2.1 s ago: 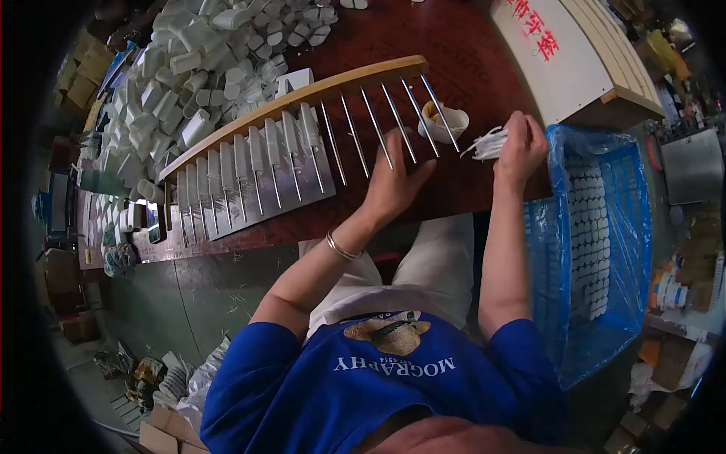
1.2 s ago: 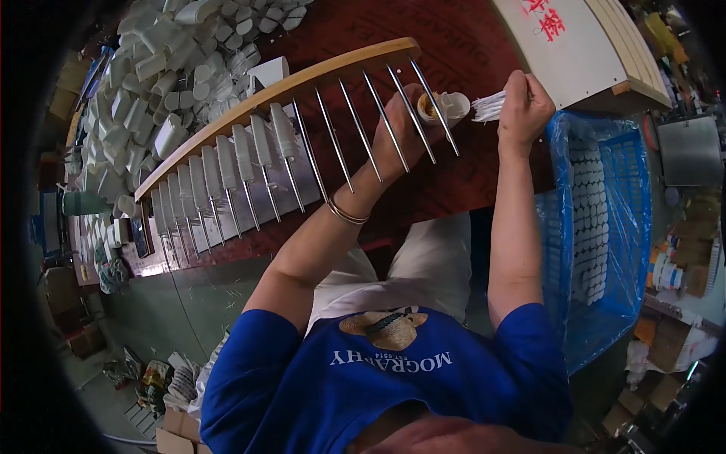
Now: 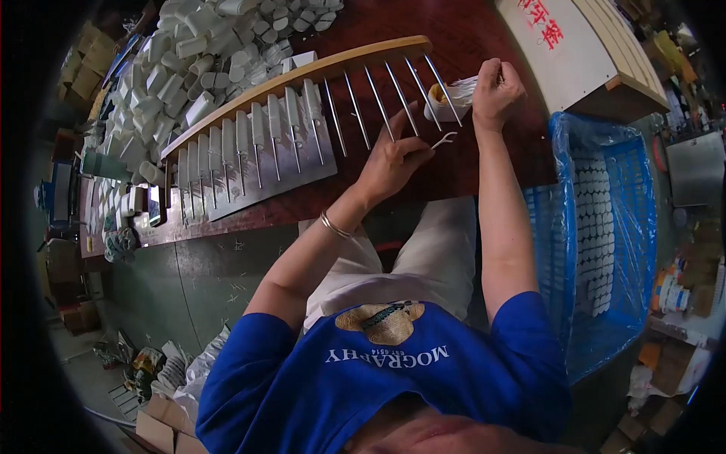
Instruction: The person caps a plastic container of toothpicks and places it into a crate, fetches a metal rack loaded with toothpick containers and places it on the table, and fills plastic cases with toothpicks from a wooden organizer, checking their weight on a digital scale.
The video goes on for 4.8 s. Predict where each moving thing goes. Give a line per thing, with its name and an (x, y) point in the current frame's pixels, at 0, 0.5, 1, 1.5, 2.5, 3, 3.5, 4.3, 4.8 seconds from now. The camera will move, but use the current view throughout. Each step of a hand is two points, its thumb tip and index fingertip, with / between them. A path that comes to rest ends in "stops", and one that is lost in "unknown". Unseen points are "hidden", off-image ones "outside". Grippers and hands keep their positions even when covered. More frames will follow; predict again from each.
white plastic toothpick container: (447, 104) (446, 105) (448, 106) (444, 105) (453, 107) (451, 103) (453, 107) (431, 103) (433, 104)
bundle of white floss picks: (465, 90) (458, 92) (460, 92) (457, 93) (462, 99) (460, 98) (464, 102) (442, 101) (445, 103)
single white floss pick: (444, 141) (455, 124) hidden hidden (468, 153) hidden hidden hidden hidden
clear and white oval lid: hidden hidden hidden hidden hidden hidden outside outside (464, 47)
left hand: (428, 157)/(425, 150) (445, 128)/(444, 110) (438, 126)/(438, 120) (436, 132)/(443, 107) (458, 170)/(456, 161) (448, 120)/(435, 86) (443, 121)/(442, 98) (426, 133)/(425, 103) (426, 135)/(423, 106)
right hand: (493, 60)/(492, 78) (476, 65)/(479, 77) (478, 68)/(481, 78) (456, 80)/(461, 83) (480, 140)/(480, 143) (476, 90)/(479, 88) (477, 81)/(468, 69) outside (475, 48)/(468, 48)

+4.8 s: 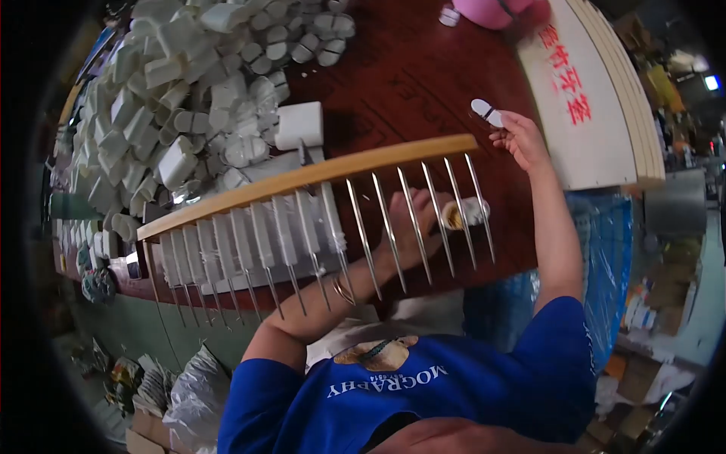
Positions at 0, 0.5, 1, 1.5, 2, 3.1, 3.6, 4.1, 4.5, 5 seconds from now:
white plastic toothpick container: (464, 213) (466, 225) (468, 260) (465, 254) (463, 252) (453, 344) (441, 344) stops
bundle of white floss picks: (474, 210) (475, 218) (478, 252) (475, 246) (472, 244) (470, 337) hidden hidden hidden hidden
clear and white oval lid: (488, 112) (541, 192) (529, 247) (511, 243) (521, 223) (474, 313) (460, 316) (454, 318) (456, 319) (458, 330)
left hand: (445, 232)/(448, 202) (448, 234)/(453, 209) (449, 260)/(459, 238) (447, 264)/(452, 226) (452, 261)/(452, 227) (465, 339)/(454, 320) (457, 342)/(450, 321) (452, 337)/(443, 317) (449, 335)/(443, 309) (449, 341)/(446, 313)
right hand: (501, 117)/(492, 112) (552, 176)/(532, 175) (555, 239)/(527, 215) (510, 253)/(509, 239) (512, 225)/(528, 209) (482, 312)/(464, 292) (465, 323)/(456, 299) (460, 323)/(451, 301) (461, 325)/(456, 305) (466, 337)/(460, 310)

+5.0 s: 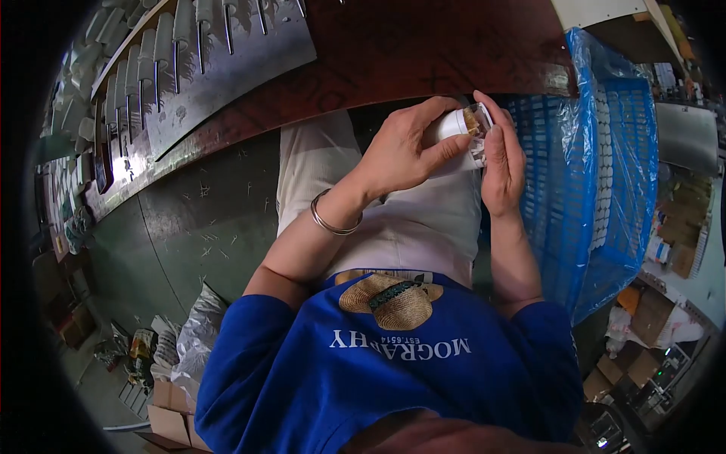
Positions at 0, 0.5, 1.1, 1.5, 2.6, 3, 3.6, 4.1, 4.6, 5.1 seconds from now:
white plastic toothpick container: (456, 138) (457, 143) (453, 145) (452, 151) (461, 161) (464, 169) (494, 218) (617, 231) hidden hidden
clear and white oval lid: (481, 127) (476, 128) (474, 128) (475, 128) (483, 140) (487, 148) (505, 189) (628, 239) hidden hidden
left hand: (471, 146)/(459, 111) (466, 149)/(457, 113) (462, 148)/(448, 118) (472, 161)/(452, 134) (478, 171)/(458, 148) (476, 165)/(465, 149) (492, 210)/(496, 163) (597, 199)/(604, 135) (474, 78)/(476, 33) (487, 82)/(473, 31)
right hand: (497, 130)/(479, 96) (490, 129)/(473, 98) (482, 130)/(467, 99) (482, 131)/(467, 101) (491, 144)/(476, 118) (499, 150)/(481, 120) (516, 209)/(517, 161) (614, 247)/(629, 226) (574, 242)/(576, 244) (616, 231)/(618, 231)

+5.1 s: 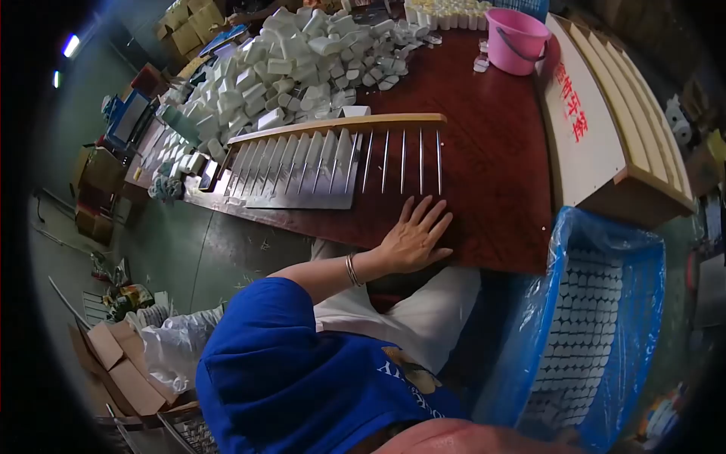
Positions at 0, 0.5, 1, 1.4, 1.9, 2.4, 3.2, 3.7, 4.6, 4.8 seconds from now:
red plastic stool: (383, 301) (383, 301) (383, 301) (383, 301) (383, 301) (359, 364) (368, 356) (327, 392) (303, 375) (262, 358)
left hand: (448, 253)/(449, 214) (402, 252)/(408, 247) (162, 258)/(167, 258) (189, 353)/(197, 360) (294, 396)/(306, 395) (325, 339)/(332, 327) (342, 348)/(362, 324) (307, 403)/(327, 413) (293, 397)/(314, 406) (246, 384)/(266, 393)
right hand: (592, 408)/(596, 408) (507, 188)/(502, 177) (157, 209)/(158, 210) (143, 258)/(141, 263) (170, 331)/(172, 339) (193, 363)/(200, 368) (325, 390)/(332, 412) (285, 402)/(290, 423) (266, 375)/(254, 387) (235, 341)/(228, 346)

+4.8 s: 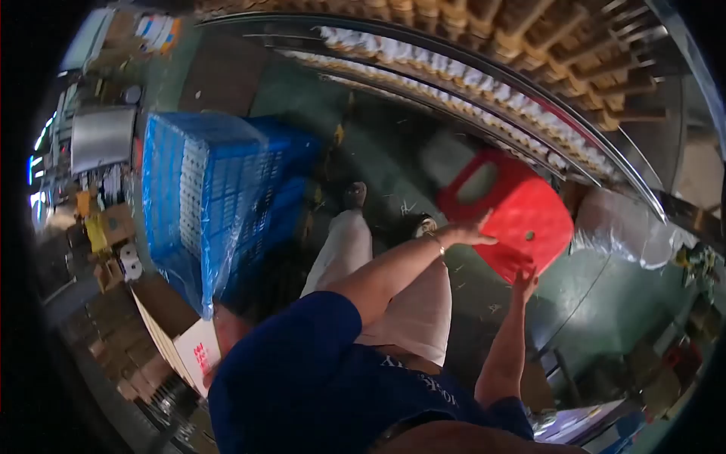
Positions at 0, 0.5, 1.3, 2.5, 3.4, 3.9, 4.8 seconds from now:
red plastic stool: (513, 218) (523, 233) stops
stack of pronged racks loaded with white floss picks: (338, 39) (338, 39) (325, 44) (330, 95) (294, 162) (327, 263) outside
left hand: (496, 244)/(489, 208) (292, 45)/(300, 46) (302, 35)/(307, 38) (289, 79)/(310, 92) (280, 183)/(310, 189) (317, 256)/(337, 277) outside
right hand: (516, 269)/(532, 262) (369, 99)/(387, 72) (331, 79)/(347, 51) (342, 111)/(342, 99) (316, 231)/(317, 208) (305, 327)/(316, 308) (281, 446)/(289, 450)

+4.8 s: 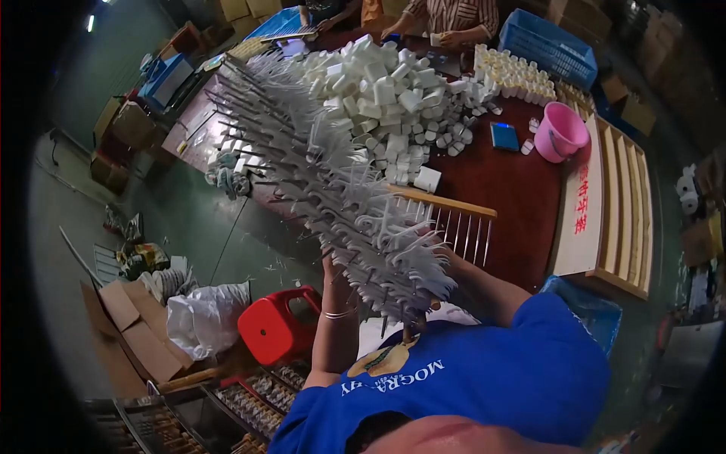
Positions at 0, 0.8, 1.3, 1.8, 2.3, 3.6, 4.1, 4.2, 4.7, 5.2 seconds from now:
stack of pronged racks loaded with white floss picks: (335, 187) (435, 120) (458, 114) (447, 89) (451, 58) hidden hidden hidden hidden hidden
left hand: (324, 255)/(343, 239) (401, 103)/(432, 119) (430, 85)/(454, 98) (425, 83)/(437, 85) (424, 45)/(438, 51) (381, 283)/(389, 279) (403, 288)/(413, 283) (400, 283)/(409, 278) (394, 280)/(403, 278) (410, 323)/(421, 320)
right hand: (403, 264)/(394, 253) (451, 184)/(444, 166) (471, 153)/(462, 144) (444, 124)/(457, 104) (461, 86)/(452, 81) (398, 367)/(399, 367) (341, 359)/(341, 359) (329, 353)/(330, 352) (312, 324)/(313, 324) (396, 369)/(395, 369)

